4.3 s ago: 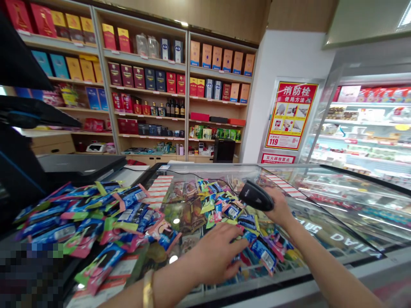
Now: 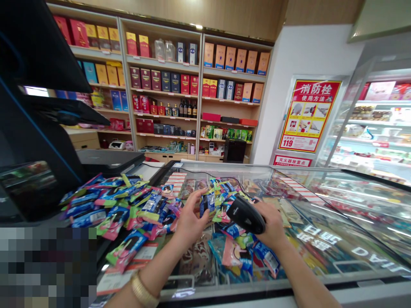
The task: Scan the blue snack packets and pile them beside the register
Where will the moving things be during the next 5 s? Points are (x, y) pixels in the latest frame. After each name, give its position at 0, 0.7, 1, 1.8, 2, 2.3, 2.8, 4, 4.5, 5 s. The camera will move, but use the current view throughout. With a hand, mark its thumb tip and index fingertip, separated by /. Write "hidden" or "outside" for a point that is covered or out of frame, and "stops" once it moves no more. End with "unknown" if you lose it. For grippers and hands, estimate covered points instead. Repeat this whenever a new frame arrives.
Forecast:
black barcode scanner: (245, 215) (244, 216) (245, 216) (249, 212) (249, 212) (251, 213) (240, 228) (245, 216) (246, 215) (251, 209)
blue and green snack packet: (207, 204) (198, 198) (156, 188) (155, 191) stops
blue and pink snack packet: hidden hidden hidden (236, 229) (231, 227) (209, 210) (199, 212) (163, 249) stops
blue and pink snack packet: (238, 255) (238, 255) (238, 255) (238, 255) (238, 255) (238, 255) (238, 255) (238, 255) (236, 256) (226, 231)
left hand: (207, 210)/(207, 193) (195, 203)/(200, 186) (157, 191)/(154, 182) (222, 238)/(226, 236) (221, 226)/(225, 229) (205, 199)/(201, 200) (202, 198)/(199, 198) (191, 221)/(197, 218) (229, 265)/(239, 251) (222, 224)/(218, 232)
right hand: (249, 219)/(246, 210) (249, 220)/(244, 211) (250, 220)/(246, 210) (253, 217)/(250, 207) (254, 216)/(251, 207) (254, 218)/(251, 211) (241, 231)/(237, 224) (251, 220)/(245, 211) (251, 220)/(246, 210) (255, 216)/(253, 207)

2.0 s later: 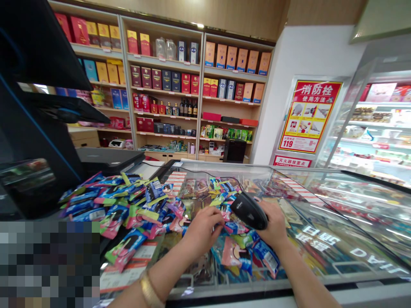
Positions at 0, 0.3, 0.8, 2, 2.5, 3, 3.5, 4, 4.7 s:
black barcode scanner: (249, 211) (251, 213) (239, 228) (245, 216) (245, 215) (251, 208) (245, 217) stops
blue and pink snack packet: (231, 227) (209, 210) (198, 211) (163, 248) (163, 248) (163, 248) hidden hidden hidden
blue and pink snack packet: (237, 256) (237, 256) (237, 256) (237, 256) (236, 256) (225, 231) (203, 205) (209, 195) (189, 211)
left hand: (221, 225)/(224, 228) (204, 198)/(201, 200) (202, 198)/(198, 198) (190, 220)/(197, 218) (228, 264)/(238, 251) (221, 223)/(217, 231) (203, 199)/(197, 206) (210, 203)/(203, 210) unknown
right hand: (253, 216)/(251, 207) (253, 218)/(250, 211) (241, 231)/(237, 224) (250, 220)/(245, 211) (251, 219)/(246, 210) (255, 216)/(253, 207) (250, 220)/(245, 212) (248, 221)/(242, 216) (249, 220)/(244, 212)

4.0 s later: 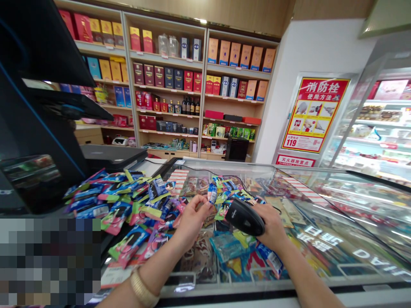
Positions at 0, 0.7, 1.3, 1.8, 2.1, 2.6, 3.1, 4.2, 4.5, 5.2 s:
black barcode scanner: (244, 217) (247, 216) (253, 209) (252, 209) (254, 210) (244, 219) (245, 217) (251, 207) (252, 207) (249, 209)
blue and pink snack packet: (211, 193) (191, 208) (174, 222) (174, 222) (174, 222) (174, 222) hidden hidden hidden hidden
blue and pink snack packet: hidden hidden (227, 212) (224, 213) (214, 206) (209, 207) (200, 202) hidden hidden hidden
blue and green snack packet: hidden hidden hidden hidden hidden hidden hidden (218, 195) (217, 196) (217, 183)
right hand: (251, 220)/(245, 215) (252, 219)/(246, 211) (256, 215)/(254, 206) (256, 215)/(254, 205) (256, 215)/(254, 206) (249, 223)/(244, 216) (251, 221)/(245, 213) (256, 213)/(253, 205) (256, 213)/(253, 205) (254, 216)/(250, 208)

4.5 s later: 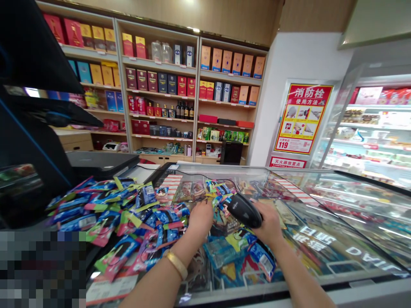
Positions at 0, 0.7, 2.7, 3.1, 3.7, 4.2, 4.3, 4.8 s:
black barcode scanner: (245, 211) (241, 213) (253, 204) (251, 202) (251, 201) (250, 207) (250, 210) (240, 217)
blue and green snack packet: (211, 201) (211, 188) hidden hidden hidden hidden hidden hidden
blue and pink snack packet: hidden hidden hidden (220, 189) (216, 197) (204, 195) (204, 195) (210, 199)
left hand: (209, 209)/(211, 207) (211, 195)/(210, 205) (214, 181)/(214, 176) (224, 189)/(219, 187) (222, 209)/(219, 204) (209, 204)/(208, 184) (208, 207)/(205, 184) (217, 209)/(212, 186)
right hand: (249, 217)/(246, 208) (247, 220)/(243, 212) (257, 211)/(255, 206) (257, 209)/(255, 203) (256, 209)/(254, 203) (254, 213)/(251, 206) (253, 215)/(249, 208) (235, 229)/(241, 220)

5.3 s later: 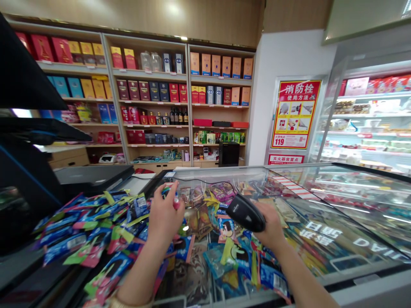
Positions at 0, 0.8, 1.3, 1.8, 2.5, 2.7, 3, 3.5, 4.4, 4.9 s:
black barcode scanner: (245, 213) (248, 208) (258, 203) (240, 221) (237, 225) (236, 225) (242, 218) (247, 209) stops
blue and green snack packet: (236, 256) (243, 258) (207, 203) (204, 202) (206, 205) (206, 205) (206, 201) hidden hidden hidden
blue and pink snack packet: (227, 228) (227, 228) (227, 228) (227, 228) (227, 228) (227, 228) (227, 228) (227, 228) (224, 231) (222, 249)
left hand: (181, 200)/(178, 184) (238, 281)/(251, 249) (203, 201)/(213, 206) (201, 202)/(201, 196) (205, 209)/(204, 194) (206, 209)/(204, 194) (203, 207)/(202, 191) (176, 207)/(177, 196) (226, 255)/(231, 233) (222, 228)/(223, 217)
right hand: (251, 219)/(246, 211) (253, 215)/(251, 209) (256, 211)/(259, 207) (240, 228)/(240, 221) (239, 229)/(237, 223) (239, 228)/(237, 225) (243, 225)/(242, 218) (253, 215)/(250, 209) stops

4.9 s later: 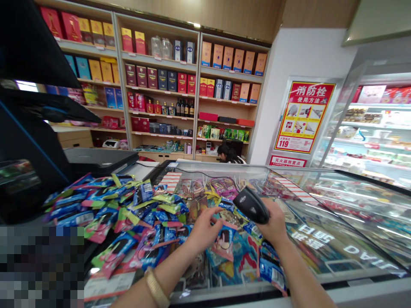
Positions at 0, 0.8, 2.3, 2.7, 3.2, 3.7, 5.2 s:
black barcode scanner: (251, 205) (251, 206) (245, 212) (255, 202) (251, 203) (244, 211) (258, 201)
blue and pink snack packet: (223, 240) (211, 215) (171, 192) (162, 196) (162, 196) (162, 196) hidden
blue and green snack packet: hidden hidden hidden (224, 201) (223, 201) (214, 194) (155, 190)
left hand: (223, 221)/(224, 211) (211, 210)/(216, 201) (176, 192)/(170, 187) (222, 203)/(219, 192) (228, 208)/(222, 204) (214, 198)/(212, 193) (200, 207)/(205, 194)
right hand: (254, 212)/(253, 205) (255, 213)/(253, 208) (250, 216)/(246, 209) (257, 210)/(257, 203) (256, 210)/(254, 202) (247, 218)/(245, 211) (257, 208)/(259, 204)

